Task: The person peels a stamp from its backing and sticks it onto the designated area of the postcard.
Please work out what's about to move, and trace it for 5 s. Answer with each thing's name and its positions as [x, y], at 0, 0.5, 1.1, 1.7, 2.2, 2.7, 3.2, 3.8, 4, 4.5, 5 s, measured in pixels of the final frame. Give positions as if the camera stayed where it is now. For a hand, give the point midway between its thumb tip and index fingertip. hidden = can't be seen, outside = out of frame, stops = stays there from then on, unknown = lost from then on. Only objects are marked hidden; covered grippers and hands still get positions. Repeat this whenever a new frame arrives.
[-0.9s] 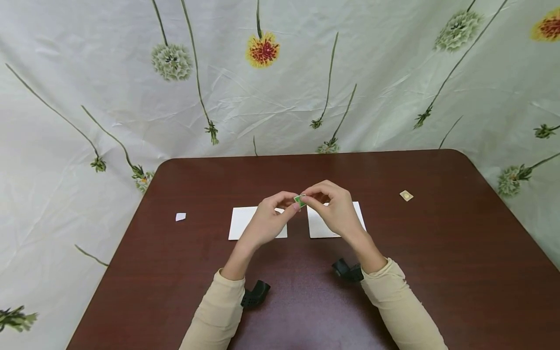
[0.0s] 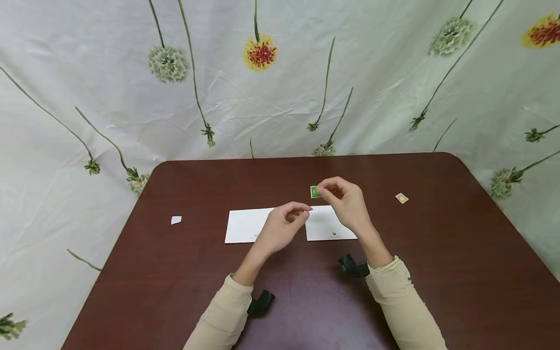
green stamp: [316, 193] [340, 192] [355, 200] [352, 208] stops
left hand: [299, 213] [311, 234] [311, 244] [309, 249] unknown
right hand: [307, 190] [330, 187] [344, 198] [340, 206] [339, 206] [338, 206] [338, 205] [338, 203] [339, 203] [340, 193] [340, 193]

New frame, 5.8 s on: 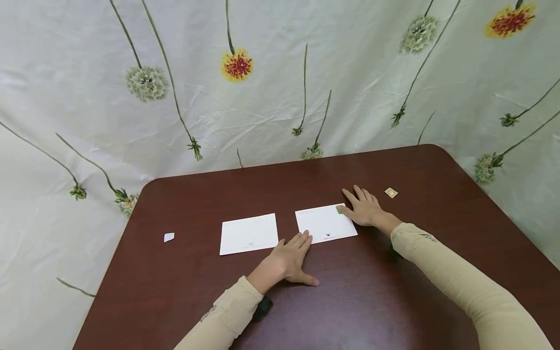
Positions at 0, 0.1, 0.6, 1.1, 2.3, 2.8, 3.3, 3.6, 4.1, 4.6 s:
right hand: [330, 197] [330, 197] [332, 196] [333, 195] [366, 181] [385, 191] [382, 191] [386, 190] [394, 190] [396, 189]

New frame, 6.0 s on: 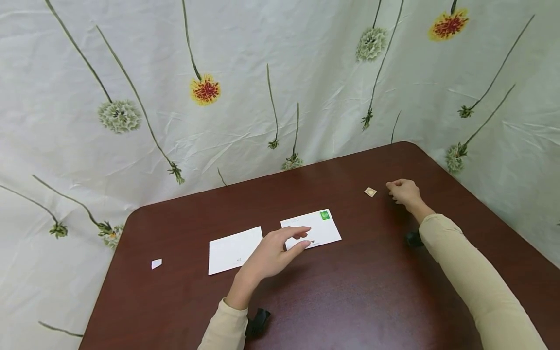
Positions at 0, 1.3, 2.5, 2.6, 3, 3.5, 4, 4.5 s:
yellow stamp: [370, 192] [370, 192] [370, 192] [370, 192] [369, 192] [366, 192] [362, 188] [356, 186]
right hand: [377, 184] [385, 183] [373, 187] [370, 188] [366, 189] [360, 193] [355, 186] [350, 184]

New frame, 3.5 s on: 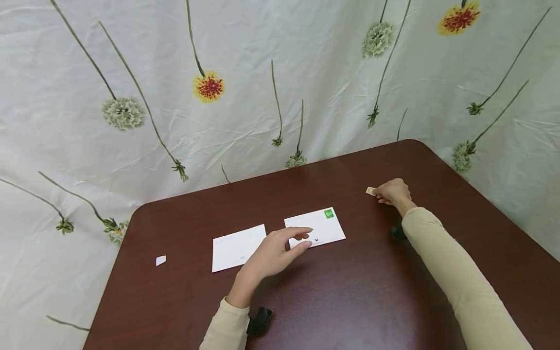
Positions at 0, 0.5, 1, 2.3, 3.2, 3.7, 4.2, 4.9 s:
yellow stamp: [371, 191] [367, 187] [361, 184] [290, 210] [278, 221] stops
left hand: [300, 237] [300, 237] [298, 236] [270, 217] [262, 217] [263, 213] stops
right hand: [364, 192] [360, 185] [354, 182] [280, 209] [264, 223] [267, 218] stops

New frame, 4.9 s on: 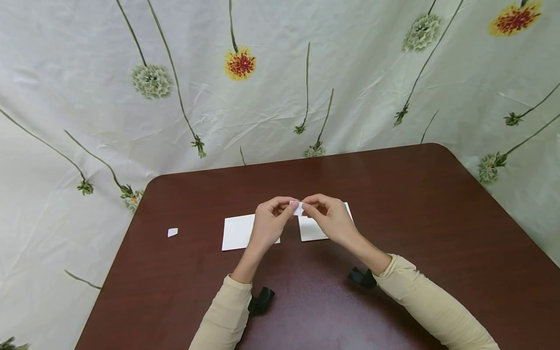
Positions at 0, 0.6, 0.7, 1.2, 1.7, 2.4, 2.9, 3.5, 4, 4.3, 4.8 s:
yellow stamp: [297, 208] [298, 209] [299, 207] [300, 205] [302, 205] [302, 204] [303, 204] [307, 202] stops
white stamp backing paper: [297, 208] [299, 209] [299, 207] [300, 205] [301, 206] [302, 207] [303, 208] [301, 210] [267, 210] [229, 214] [194, 230]
left hand: [287, 203] [289, 202] [287, 201] [289, 206] [290, 207] [291, 209] [291, 211] [287, 216] [253, 217] [217, 220] [180, 235]

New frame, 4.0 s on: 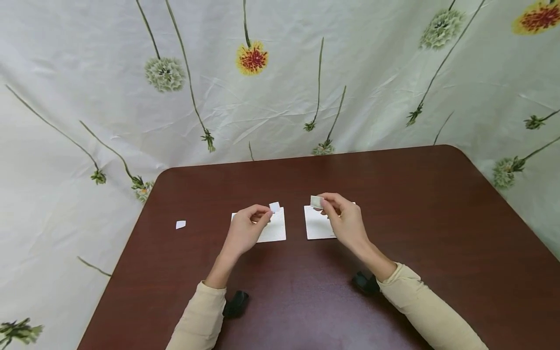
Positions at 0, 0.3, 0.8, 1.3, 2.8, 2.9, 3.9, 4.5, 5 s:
yellow stamp: [316, 201] [317, 204] [317, 204] [317, 205] [302, 220] [301, 221] [306, 217] [305, 225] [307, 223]
white stamp backing paper: [275, 207] [237, 209] [203, 224] [194, 230] stops
left hand: [260, 213] [224, 214] [188, 229] [176, 233] [292, 221] [291, 221] [292, 218] [293, 224] [294, 226]
right hand: [308, 200] [309, 202] [309, 203] [309, 205] [295, 219] [294, 222] [302, 220] [297, 221] [297, 224]

